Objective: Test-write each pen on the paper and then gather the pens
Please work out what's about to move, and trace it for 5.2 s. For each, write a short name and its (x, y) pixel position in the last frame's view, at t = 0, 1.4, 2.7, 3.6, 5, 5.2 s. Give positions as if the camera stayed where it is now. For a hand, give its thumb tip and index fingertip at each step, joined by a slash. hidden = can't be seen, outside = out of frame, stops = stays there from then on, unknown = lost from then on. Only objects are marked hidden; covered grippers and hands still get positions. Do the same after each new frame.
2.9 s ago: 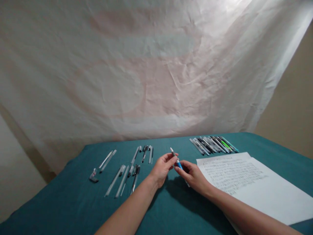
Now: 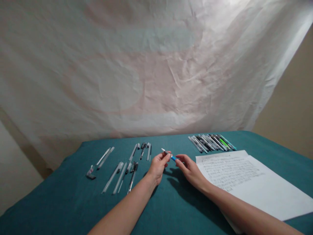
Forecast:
blue pen with white tip: (174, 158) (174, 158) (169, 157) (232, 149) (259, 183) (260, 182)
left hand: (171, 155)/(171, 153) (170, 155)/(171, 152) (165, 151)/(168, 148) (210, 192)/(216, 183) (222, 220)/(225, 201) unknown
right hand: (179, 162)/(177, 162) (179, 159)/(179, 167) (176, 171)/(169, 159) (215, 150)/(215, 150) (241, 184)/(243, 188) (242, 184)/(245, 189)

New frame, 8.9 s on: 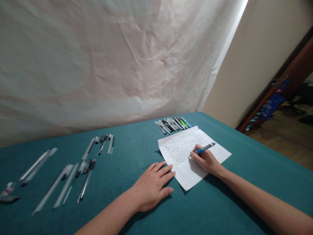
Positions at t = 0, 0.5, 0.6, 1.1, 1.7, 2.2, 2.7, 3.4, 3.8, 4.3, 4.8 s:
blue pen with white tip: (202, 150) (202, 151) (202, 151) (203, 150) (205, 147) (188, 159) (201, 148) (203, 151) stops
right hand: (192, 154)/(194, 157) (192, 155)/(195, 157) (192, 155)/(195, 157) (193, 154)/(195, 157) (194, 151)/(195, 153) (178, 159)/(175, 158) (191, 151)/(192, 152) (192, 154)/(196, 157) stops

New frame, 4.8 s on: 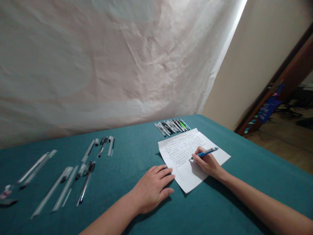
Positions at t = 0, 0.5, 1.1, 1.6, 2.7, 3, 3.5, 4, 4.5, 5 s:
blue pen with white tip: (204, 153) (206, 152) (166, 165) (156, 161) (186, 121) (186, 124) stops
clear pen barrel: (111, 146) (111, 146) (111, 146) (111, 146) (111, 146) (111, 146) (111, 146) (109, 144) (117, 149) (127, 153)
thin ink refill: (113, 148) (113, 148) (113, 148) (113, 148) (113, 148) (113, 148) (113, 148) (111, 145) (118, 149) (128, 151)
right hand: (193, 156)/(197, 159) (194, 154)/(195, 156) (160, 158)/(161, 158) (152, 153)/(153, 154) (186, 122)/(187, 124) (185, 123)/(187, 124) (166, 125)/(166, 124) (133, 172)/(128, 175) (135, 173)/(129, 178) (136, 176)/(130, 180)

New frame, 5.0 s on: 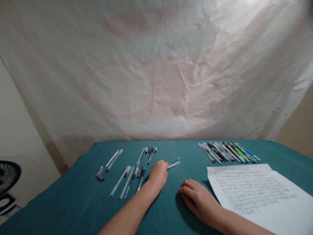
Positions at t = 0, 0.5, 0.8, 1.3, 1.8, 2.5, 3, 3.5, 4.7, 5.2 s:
clear pen barrel: (171, 166) (175, 161) (176, 158) (178, 160) (149, 155) (155, 154) (174, 167) (169, 166) (168, 164) (171, 164)
thin ink refill: (172, 164) (176, 163) (178, 160) (182, 164) (174, 170) (175, 170) (175, 167) (171, 166) (169, 165) (172, 165)
left hand: (164, 168)/(169, 170) (169, 167)/(172, 169) (182, 165)/(183, 168) (183, 166)/(186, 169) (156, 153)/(159, 152) (162, 155)/(165, 154) (177, 165)/(180, 167) (172, 165)/(176, 166) (173, 165)/(176, 164) (177, 166)/(180, 165)
right hand: (186, 196)/(179, 197) (186, 194)/(180, 195) (186, 183)/(184, 182) (187, 178)/(187, 184) (186, 183)/(182, 183) (186, 181)/(182, 182) (187, 169)/(188, 170) (161, 154)/(161, 151) (187, 172)/(184, 169) (189, 175)/(189, 174)

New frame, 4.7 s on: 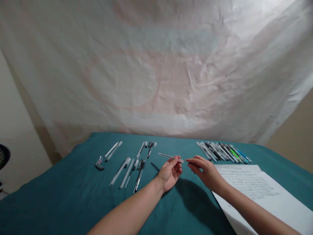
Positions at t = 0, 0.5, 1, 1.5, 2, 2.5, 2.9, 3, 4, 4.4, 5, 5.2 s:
clear pen barrel: (171, 157) (174, 158) (175, 158) stops
thin ink refill: (172, 158) (175, 158) stops
small pen tip cone: (187, 161) (188, 164) (188, 164) (189, 165) (190, 164) stops
left hand: (177, 158)/(179, 158) (180, 159)/(182, 159) (182, 161)/(184, 160) (183, 162)/(185, 161) (185, 162)/(186, 161) (185, 161)/(185, 163) (185, 161)/(185, 164) (186, 161)/(185, 164) (186, 162)/(187, 164) (187, 162)/(187, 165) (188, 163)/(188, 163) (188, 164)/(188, 162)
right hand: (190, 165)/(186, 163) (192, 168)/(191, 168) (192, 168)/(190, 167) (193, 168)/(191, 167) (194, 167)/(191, 168) (194, 170)/(190, 168) (193, 170)/(190, 168) (194, 169)/(190, 167) (195, 169)/(191, 168) (194, 170)/(191, 168) (196, 164)/(192, 171) (195, 166)/(193, 171)

